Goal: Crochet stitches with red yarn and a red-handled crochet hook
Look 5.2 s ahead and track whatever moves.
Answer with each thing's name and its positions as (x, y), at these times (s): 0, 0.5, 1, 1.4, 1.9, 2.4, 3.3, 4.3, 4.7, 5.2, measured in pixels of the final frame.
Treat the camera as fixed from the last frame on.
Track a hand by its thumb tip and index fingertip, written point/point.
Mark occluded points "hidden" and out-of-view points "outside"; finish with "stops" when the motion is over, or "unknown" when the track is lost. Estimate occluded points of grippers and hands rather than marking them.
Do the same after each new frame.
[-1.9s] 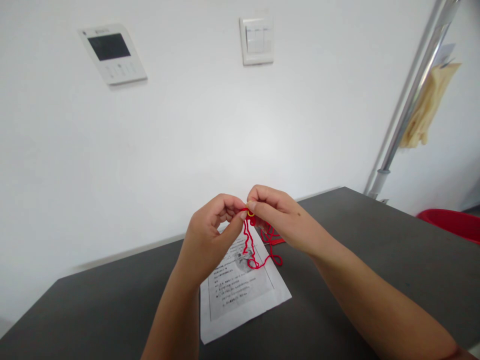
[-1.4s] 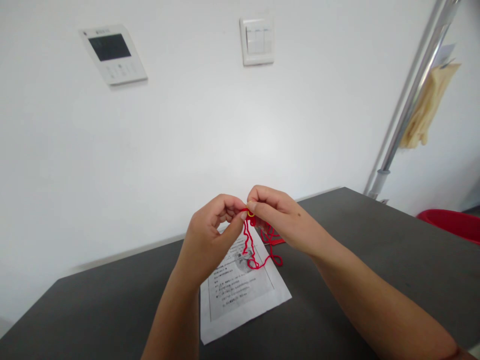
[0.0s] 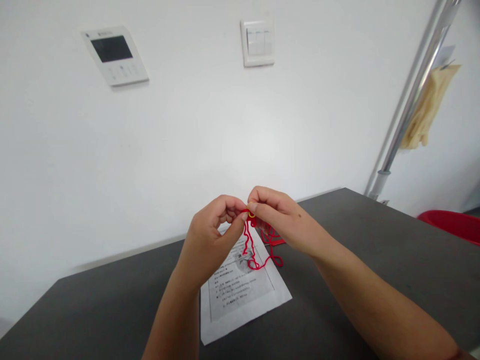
yellow stitch marker: (251, 213) (251, 213) (251, 214) (252, 212) (251, 213) (252, 214) hidden (239, 296) stops
red crochet piece with trailing yarn: (251, 216) (250, 216) (250, 216) (250, 216) (250, 216) (251, 217) (225, 203) (219, 201) stops
red-handled crochet hook: hidden hidden hidden hidden hidden hidden (281, 243) (281, 243) (280, 246) (298, 211)
left hand: (244, 215)/(247, 213) (243, 216)/(246, 213) (243, 215)/(246, 213) (244, 214)/(245, 213) (244, 214)/(245, 212) (242, 214)/(245, 214) (221, 202)/(219, 202) (216, 201)/(214, 199) stops
right hand: (245, 207)/(256, 218) (245, 207)/(254, 218) (246, 207)/(255, 218) (246, 205)/(255, 218) (246, 206)/(254, 219) (245, 205)/(255, 219) (237, 279)/(244, 279) (272, 237)/(274, 235) (274, 242)/(274, 234) (304, 208)/(298, 212)

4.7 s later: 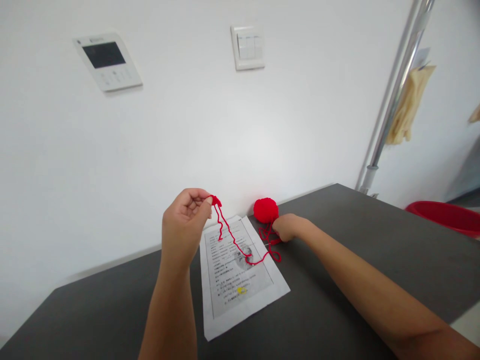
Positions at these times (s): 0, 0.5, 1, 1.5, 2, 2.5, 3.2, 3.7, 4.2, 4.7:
red crochet piece with trailing yarn: (216, 201) (217, 199) (223, 200) (228, 202) (221, 198) (218, 197) (210, 196) (216, 197) (226, 198) (228, 198)
red-handled crochet hook: (277, 241) (291, 205) (284, 169) hidden hidden (252, 248) (239, 223) hidden hidden hidden
left hand: (211, 200)/(209, 199) (214, 198)/(211, 198) (219, 197)/(217, 198) (225, 199)/(223, 200) (216, 197)/(213, 197) (213, 195)/(211, 196) (206, 194)/(204, 194) (212, 195)/(210, 195) (221, 196)/(219, 197) (224, 197)/(222, 197)
right hand: (272, 239)/(271, 232) (298, 204)/(293, 209) (270, 175)/(268, 195) (264, 179)/(260, 199) (257, 213)/(245, 197) (239, 226)/(238, 228) (236, 217)/(237, 219) (253, 202)/(247, 189) (255, 212)/(241, 216) (250, 211)/(248, 215)

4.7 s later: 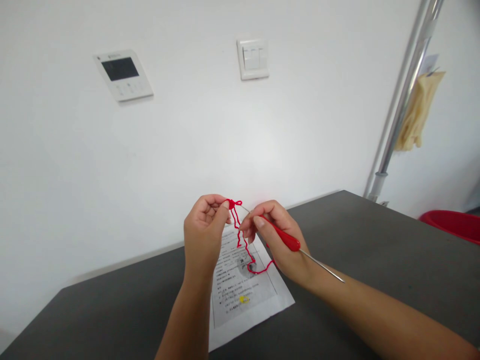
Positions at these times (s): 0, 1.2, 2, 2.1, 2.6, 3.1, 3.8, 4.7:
red crochet piece with trailing yarn: (232, 204) (236, 205) (240, 207) (240, 206) (247, 209) stops
red-handled crochet hook: (283, 235) (284, 239) (276, 251) (274, 249) (302, 229) (307, 234) (302, 249) (307, 231)
left hand: (228, 202)/(226, 203) (233, 202)/(231, 203) (237, 206)/(236, 205) (237, 206)/(235, 205) (243, 205)/(243, 204) (243, 207)/(244, 204) (245, 209)/(248, 207) (240, 210)/(242, 208)
right hand: (254, 217)/(252, 222) (252, 225)/(248, 224) (248, 231)/(242, 238) (249, 228)/(244, 235) (257, 213)/(256, 233) (264, 216)/(254, 232) (264, 220)/(253, 242) (264, 207)/(247, 208)

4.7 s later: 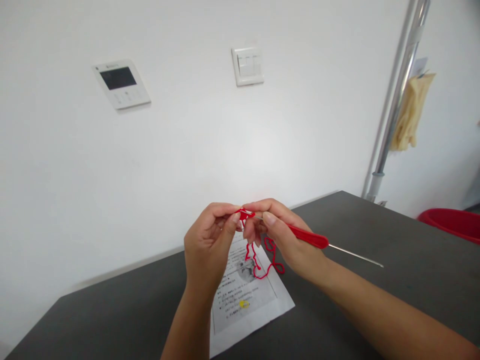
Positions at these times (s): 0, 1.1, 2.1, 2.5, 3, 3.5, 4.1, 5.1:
red crochet piece with trailing yarn: (245, 215) (249, 218) (251, 217) (238, 210) (246, 212) (245, 230) (247, 232) (261, 240)
red-handled crochet hook: (302, 235) (297, 260) (290, 251) (277, 228) (280, 204) (275, 209) (275, 212) (285, 213)
left hand: (237, 214)/(239, 212) (242, 218)/(242, 223) (245, 219)/(249, 220) (232, 210)/(228, 209) (246, 212)/(244, 204) (243, 222)/(250, 226) (241, 222)/(247, 228) (241, 221)/(249, 220)
right hand: (260, 212)/(244, 213) (263, 238)/(246, 217) (254, 230)/(249, 218) (255, 224)/(254, 219) (268, 194)/(262, 208) (263, 188)/(260, 217) (262, 188)/(249, 227) (255, 214)/(255, 239)

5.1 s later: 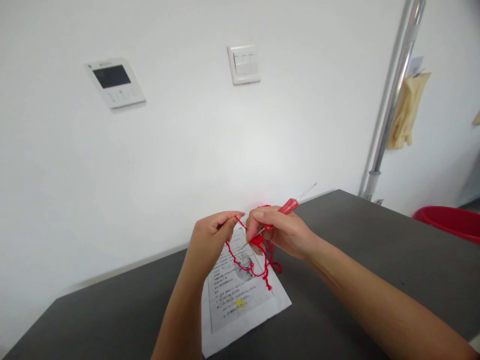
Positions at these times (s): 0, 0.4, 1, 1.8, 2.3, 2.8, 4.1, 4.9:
red crochet piece with trailing yarn: (257, 240) (264, 225) (257, 228) (241, 221) (240, 215) (232, 214) (228, 213) (228, 212)
red-handled crochet hook: (281, 213) (285, 202) (289, 209) (282, 242) (264, 251) (265, 242) (264, 234) (267, 244)
left hand: (238, 221)/(245, 220) (237, 208)/(246, 203) (227, 221)/(232, 213) (248, 222)/(240, 194) (243, 215)/(236, 197) (228, 213)/(228, 196) (223, 212)/(224, 192) (223, 211)/(225, 198)
right hand: (251, 214)/(250, 239) (261, 204)/(261, 224) (257, 200)/(257, 223) (254, 233)/(249, 238) (246, 235)/(235, 238) (242, 227)/(236, 231) (242, 224)/(236, 226) (244, 225)/(241, 231)

